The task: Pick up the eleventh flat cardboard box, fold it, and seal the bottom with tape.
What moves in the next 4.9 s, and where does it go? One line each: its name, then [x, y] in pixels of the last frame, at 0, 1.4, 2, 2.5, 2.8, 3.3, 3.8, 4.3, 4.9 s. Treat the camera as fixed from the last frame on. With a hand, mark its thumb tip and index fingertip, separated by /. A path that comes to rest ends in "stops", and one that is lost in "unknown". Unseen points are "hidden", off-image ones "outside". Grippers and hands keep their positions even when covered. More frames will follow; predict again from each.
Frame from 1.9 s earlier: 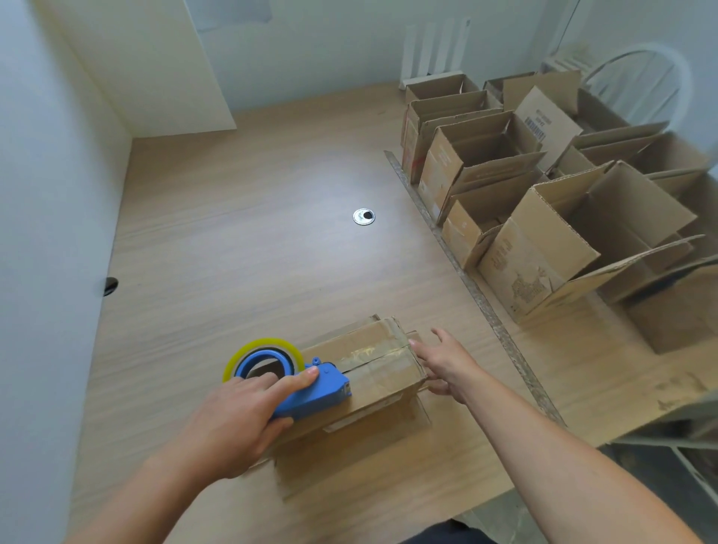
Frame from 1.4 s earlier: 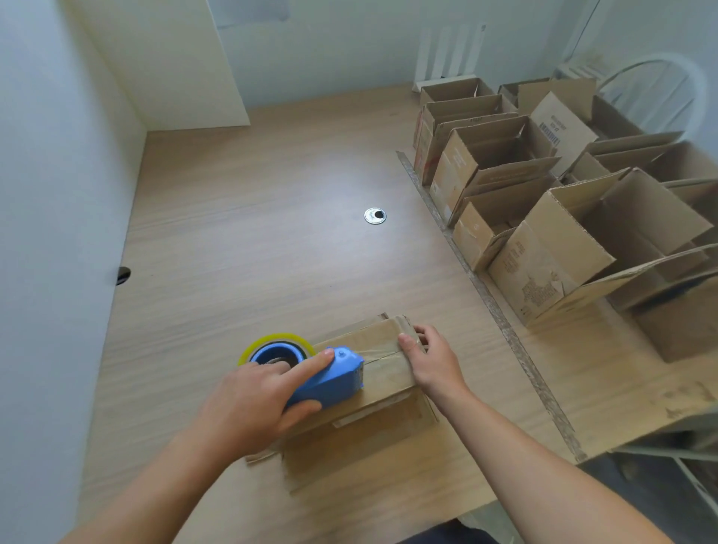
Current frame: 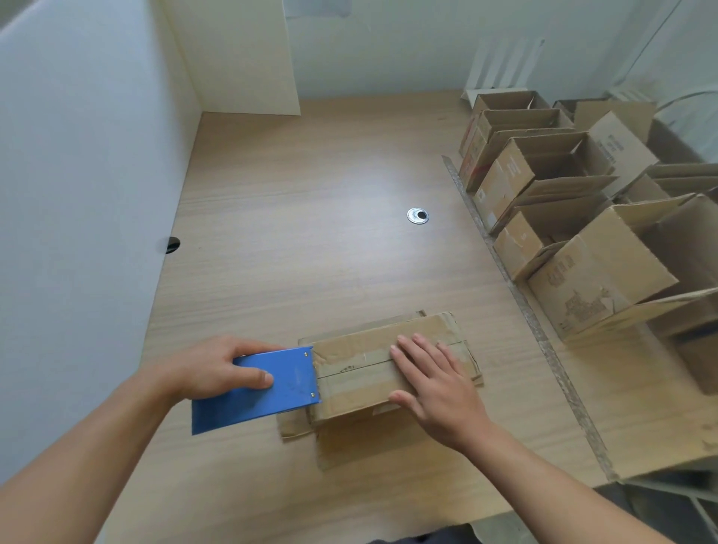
small brown cardboard box with white label: [381, 376] [377, 375] [384, 378] [365, 336] [365, 328] stops
blue tape dispenser with yellowish tape roll: [256, 389] [261, 415] [226, 420] [240, 397] [251, 395] [266, 378] [289, 389] [265, 393] [273, 392]
left hand: [270, 380]/[297, 356] [281, 400]/[275, 397] [234, 397]/[238, 370] [243, 375]/[241, 339] [255, 375]/[254, 335] [277, 399]/[292, 353] [295, 412]/[315, 359] [287, 382]/[309, 361] [293, 376]/[310, 372]
right hand: [392, 386]/[396, 346] [392, 381]/[394, 352] [293, 381]/[323, 355] [364, 416]/[339, 376] [371, 409]/[360, 362] [349, 361]/[341, 320] [352, 358]/[351, 361] [424, 361]/[441, 383] [404, 367]/[405, 379]

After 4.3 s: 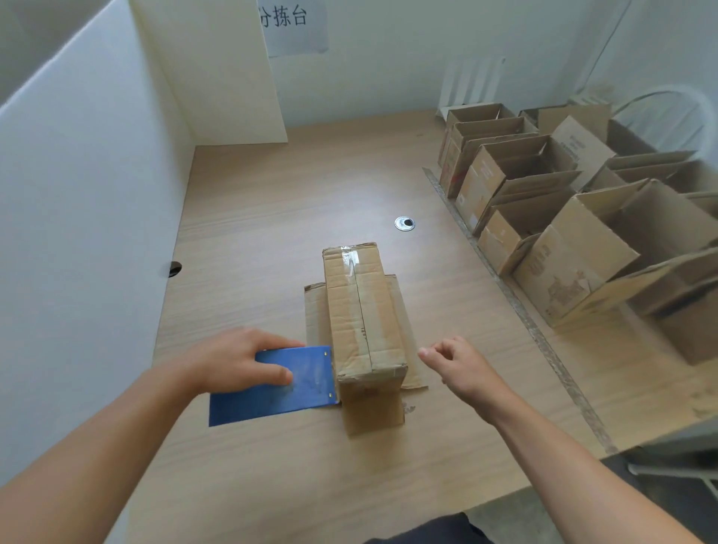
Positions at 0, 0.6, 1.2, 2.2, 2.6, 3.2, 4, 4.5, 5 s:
small brown cardboard box with white label: [362, 325] [362, 325] [362, 325] [362, 325] [358, 322] [352, 309] [343, 307] stops
left hand: [292, 375]/[311, 355] [298, 373]/[313, 368] [298, 373]/[315, 365] [297, 376]/[313, 363] [302, 376]/[317, 361] [299, 380]/[319, 363] [298, 374]/[306, 371] [286, 376]/[296, 371] [304, 371]/[308, 371]
right hand: [420, 350]/[437, 369] [401, 359]/[403, 372] [408, 365]/[405, 374] [397, 369]/[404, 359] [394, 366]/[409, 366] [354, 377]/[340, 345] [349, 365]/[340, 339] stops

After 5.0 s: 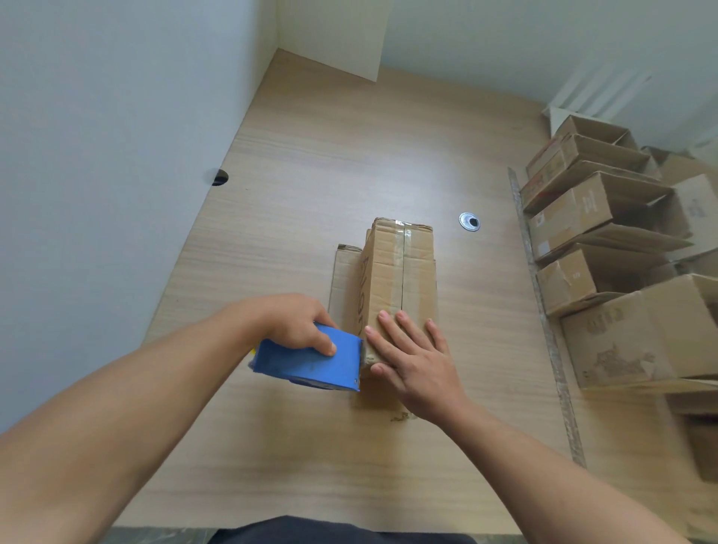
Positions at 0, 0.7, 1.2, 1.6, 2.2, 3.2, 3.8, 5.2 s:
small brown cardboard box with white label: [396, 301] [396, 299] [397, 300] [397, 303] [387, 310] [409, 344] [420, 347] [383, 304]
blue tape dispenser with yellowish tape roll: [305, 359] [282, 363] [278, 358] [281, 356] [284, 357] [284, 343] [281, 340] [297, 330]
left hand: [333, 348]/[334, 347] [303, 347]/[306, 335] [297, 338]/[302, 321] [299, 336]/[304, 311] [301, 336]/[308, 312] [296, 319]/[309, 311] [294, 315]/[305, 295] [303, 359]/[327, 319]
right hand: [376, 361]/[371, 326] [359, 362]/[366, 323] [361, 356]/[365, 311] [355, 354]/[365, 315] [370, 379]/[366, 319] [393, 364]/[413, 312] [399, 346]/[409, 313] [375, 333]/[381, 287]

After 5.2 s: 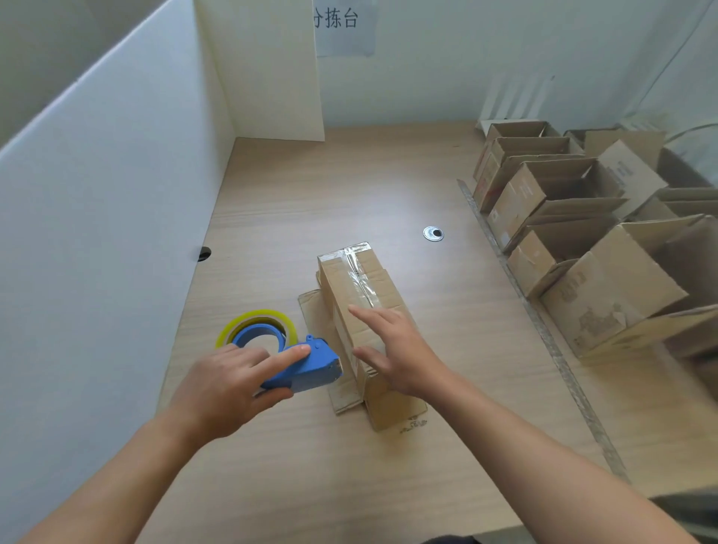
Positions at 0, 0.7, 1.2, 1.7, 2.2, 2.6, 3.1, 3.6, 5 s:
small brown cardboard box with white label: [362, 322] [370, 319] [370, 319] [370, 319] [373, 317] [370, 315] [360, 313] [353, 309] [370, 319]
blue tape dispenser with yellowish tape roll: [278, 357] [292, 395] [313, 392] [317, 396] [318, 393] [318, 390] [323, 390] [322, 395] [261, 398]
left hand: [289, 382]/[302, 341] [313, 377]/[328, 359] [332, 372]/[346, 370] [337, 376]/[348, 370] [338, 377]/[353, 369] [338, 374]/[352, 366] [343, 372]/[354, 360] [333, 378]/[346, 359] [280, 394]/[260, 355]
right hand: [353, 345]/[349, 304] [445, 332]/[453, 349] [442, 337]/[453, 352] [422, 352]/[418, 374] [428, 359]/[428, 363] [418, 352]/[427, 349] [412, 347]/[390, 314] [375, 352]/[362, 330] [383, 373]/[367, 334]

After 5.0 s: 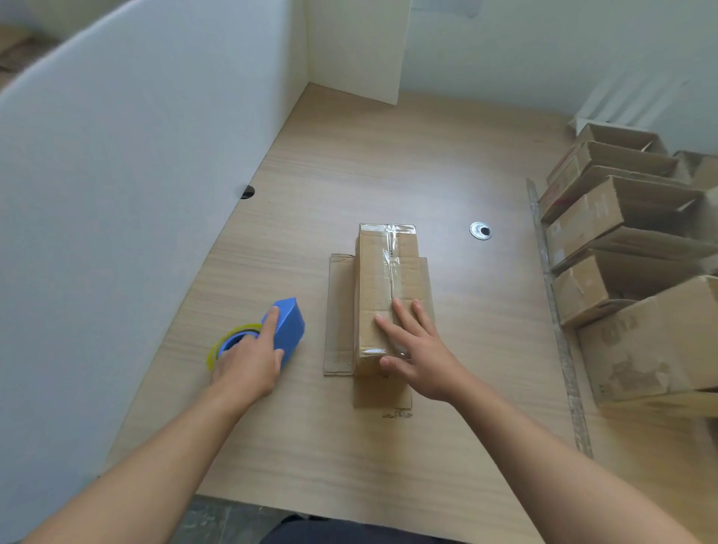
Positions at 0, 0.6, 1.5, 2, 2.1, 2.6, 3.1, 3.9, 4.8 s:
small brown cardboard box with white label: [384, 301] [388, 303] [389, 300] [391, 299] [390, 299] [391, 299] [415, 342] [412, 345] [405, 345]
left hand: [278, 345]/[270, 304] [274, 360]/[258, 316] [353, 363]/[361, 338] [371, 349]/[354, 317] [378, 345]/[354, 323] [349, 338]/[346, 324] [365, 355]/[366, 334] [355, 363]/[326, 327] [371, 320]/[318, 311]
right hand: [381, 357]/[376, 314] [424, 366]/[424, 331] [410, 366]/[406, 347] [394, 348]/[404, 332] [387, 350]/[405, 316] [401, 345]/[409, 312] [463, 298]/[473, 272] [467, 311]/[469, 307] [443, 325]/[470, 329]

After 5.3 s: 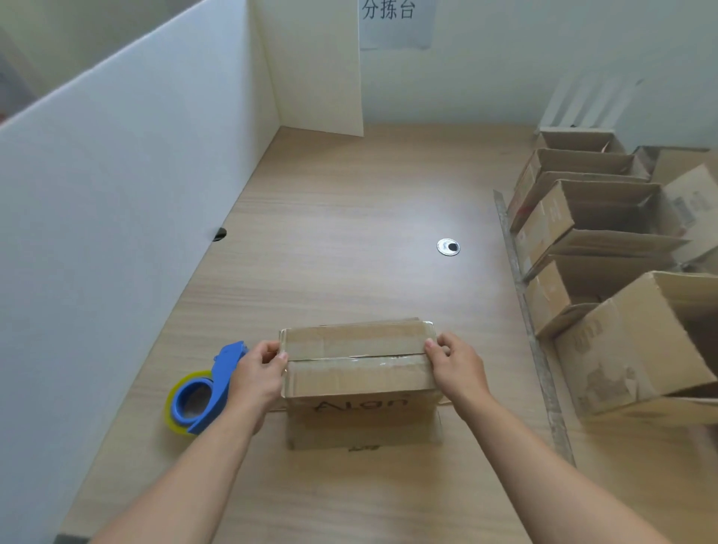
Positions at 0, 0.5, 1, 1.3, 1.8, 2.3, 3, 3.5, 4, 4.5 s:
small brown cardboard box with white label: [359, 372] [364, 335] [367, 315] [371, 323] [380, 308] [384, 303] [375, 348] stops
left hand: [282, 352]/[285, 347] [291, 334]/[277, 312] [289, 338]/[287, 315] [294, 344]/[289, 322] [321, 332]/[305, 307] [305, 343]/[301, 302] [309, 366]/[285, 326] [311, 371]/[289, 318] [314, 359]/[300, 315] [310, 368]/[291, 319]
right hand: [431, 341]/[438, 359] [445, 322]/[449, 297] [447, 336]/[441, 322] [446, 333]/[452, 311] [461, 335]/[454, 337] [463, 337]/[470, 326] [447, 377]/[462, 325] [486, 304]/[480, 288] [464, 306]/[443, 316] [429, 329]/[429, 304]

